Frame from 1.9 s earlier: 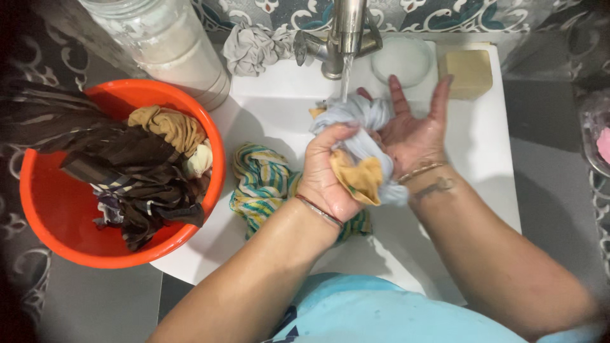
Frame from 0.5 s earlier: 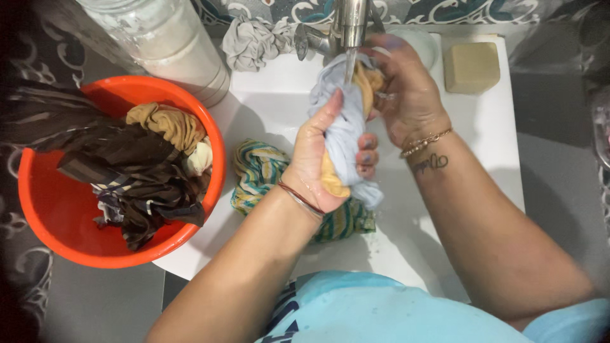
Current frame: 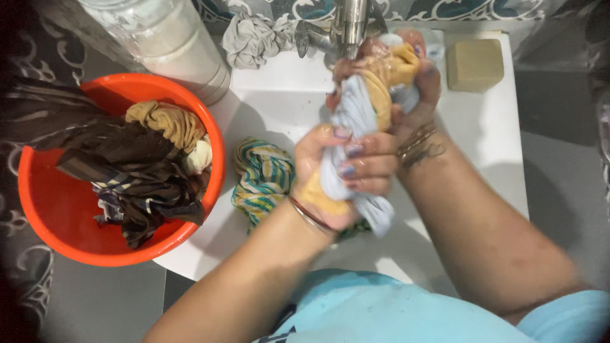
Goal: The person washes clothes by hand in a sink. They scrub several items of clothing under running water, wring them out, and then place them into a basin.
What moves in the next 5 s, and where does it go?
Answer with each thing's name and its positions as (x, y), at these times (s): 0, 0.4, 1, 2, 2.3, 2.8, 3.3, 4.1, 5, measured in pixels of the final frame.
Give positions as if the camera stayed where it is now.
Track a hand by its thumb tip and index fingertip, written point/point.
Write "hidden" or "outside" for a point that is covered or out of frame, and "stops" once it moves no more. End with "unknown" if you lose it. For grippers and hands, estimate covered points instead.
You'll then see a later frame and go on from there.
light blue and yellow garment: (362, 119) (354, 94) (367, 128) (348, 142) (356, 146) (181, 152) (163, 154) (181, 153) (181, 153)
green and yellow striped cloth: (267, 183) (267, 183) (267, 183) (267, 183) (267, 183) (267, 183) (267, 183) (290, 181) (322, 157)
orange plastic basin of clothes: (121, 170) (121, 170) (121, 170) (121, 170) (121, 170) (121, 170) (140, 138) (141, 144) (141, 146)
left hand: (337, 132)/(390, 118) (358, 123)/(337, 107) (348, 80)/(391, 121) (372, 165)/(363, 159) (373, 174)/(341, 144) (192, 166)/(135, 125) (186, 181)/(143, 129) (185, 197)/(143, 127) (183, 198)/(140, 138)
right hand: (400, 74)/(389, 52) (337, 79)/(352, 71) (374, 41)/(332, 57) (334, 126)/(344, 124) (351, 118)/(359, 119) (233, 146)/(241, 90) (194, 112)/(198, 112) (290, 204)/(304, 168) (342, 93)/(361, 71)

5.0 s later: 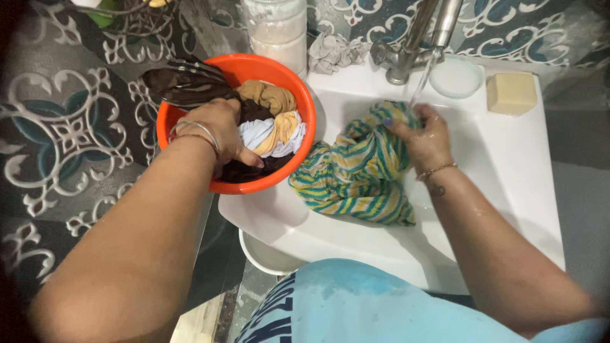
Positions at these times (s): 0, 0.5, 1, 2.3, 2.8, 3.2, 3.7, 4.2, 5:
green and yellow striped cloth: (362, 171) (389, 146) (416, 125) hidden (378, 163) (377, 164) (376, 169) (415, 118) (385, 168)
left hand: (256, 171)/(233, 120) (257, 163)/(231, 120) stops
right hand: (390, 121)/(404, 109) (409, 91)/(427, 74) (435, 64)/(448, 36) unknown

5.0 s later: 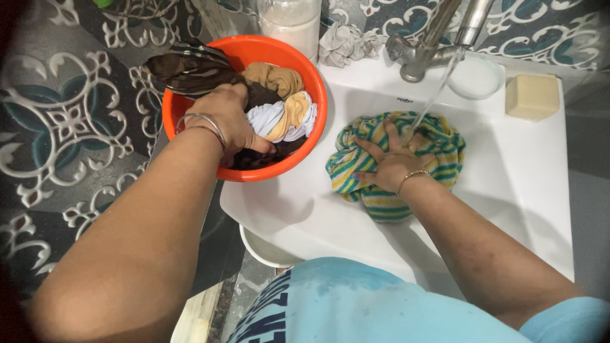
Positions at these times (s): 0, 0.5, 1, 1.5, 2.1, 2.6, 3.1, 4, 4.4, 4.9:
green and yellow striped cloth: (396, 165) (395, 164) (411, 128) (397, 161) (388, 165) (380, 181) (382, 177) (392, 194) (392, 190) (452, 109)
right hand: (355, 179)/(356, 140) (366, 185)/(368, 160) (436, 107)/(476, 88) (450, 154)/(458, 110) (352, 187)/(362, 153) (383, 188)/(397, 175) (350, 179)/(364, 132) (383, 193)/(398, 156) (390, 154)/(405, 137) (502, 52)/(523, 10)

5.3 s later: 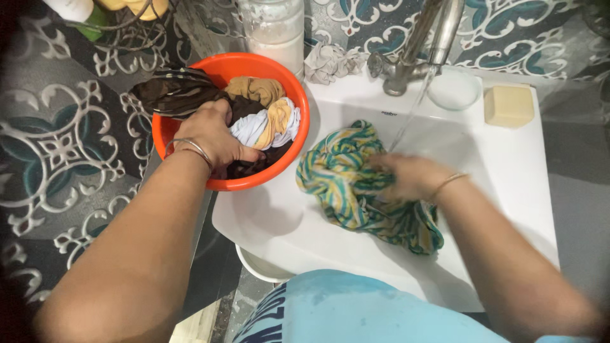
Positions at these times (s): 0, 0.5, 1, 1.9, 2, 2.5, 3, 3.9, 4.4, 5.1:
green and yellow striped cloth: (364, 188) (362, 188) (360, 189) (363, 178) (364, 180) (359, 182) (403, 176) (378, 183) (412, 177) (395, 174)
right hand: (388, 195)/(369, 158) (367, 204)/(369, 154) (361, 191)/(384, 158) (341, 220)/(340, 158) (338, 216)/(342, 158) (356, 195)/(366, 158) (513, 121)/(527, 117) (341, 194)/(352, 161) (468, 125)/(480, 107) (354, 165)/(366, 153)

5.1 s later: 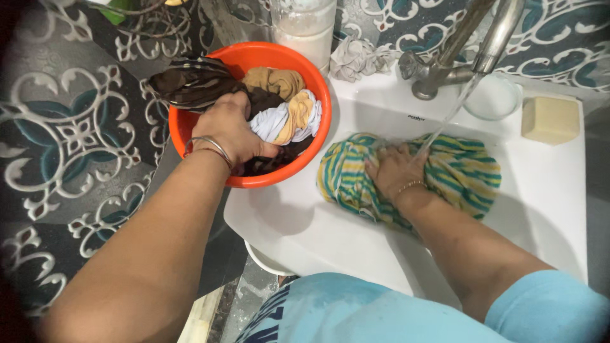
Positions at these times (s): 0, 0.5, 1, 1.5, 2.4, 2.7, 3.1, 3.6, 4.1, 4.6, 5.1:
green and yellow striped cloth: (408, 178) (401, 181) (437, 165) (429, 186) (404, 192) (402, 189) (393, 188) (383, 186) (475, 118) (377, 189) (375, 183)
right hand: (366, 165)/(379, 153) (382, 179)/(391, 164) (494, 122)/(502, 105) (362, 184)/(373, 159) (367, 220)/(374, 166) (357, 182)/(381, 154) (362, 200)/(371, 156) (401, 178)/(414, 163) (498, 115)/(525, 80) (375, 230)/(367, 175) (353, 206)/(375, 170)

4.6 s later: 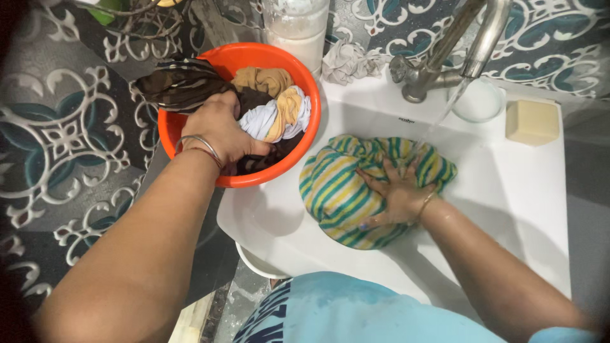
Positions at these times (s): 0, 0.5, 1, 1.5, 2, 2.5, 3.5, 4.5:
green and yellow striped cloth: (370, 188) (368, 182) (401, 174) (389, 203) (400, 193) (394, 193) (399, 184) (387, 195)
orange plastic basin of clothes: (239, 115) (238, 115) (238, 111) (238, 114) (238, 115) (235, 114) (235, 110) (214, 107)
left hand: (267, 154)/(237, 114) (267, 151)/(237, 112) (267, 149)/(236, 111) (268, 150)/(237, 114) (267, 150)/(236, 116) (264, 149)/(233, 112) (270, 146)/(234, 104) (265, 113)/(206, 83)
right hand: (368, 228)/(360, 174) (347, 205)/(367, 169) (430, 182)/(448, 151) (425, 176)/(432, 137) (341, 185)/(356, 157) (422, 155)/(407, 159) (346, 230)/(336, 198) (419, 167)/(433, 145)

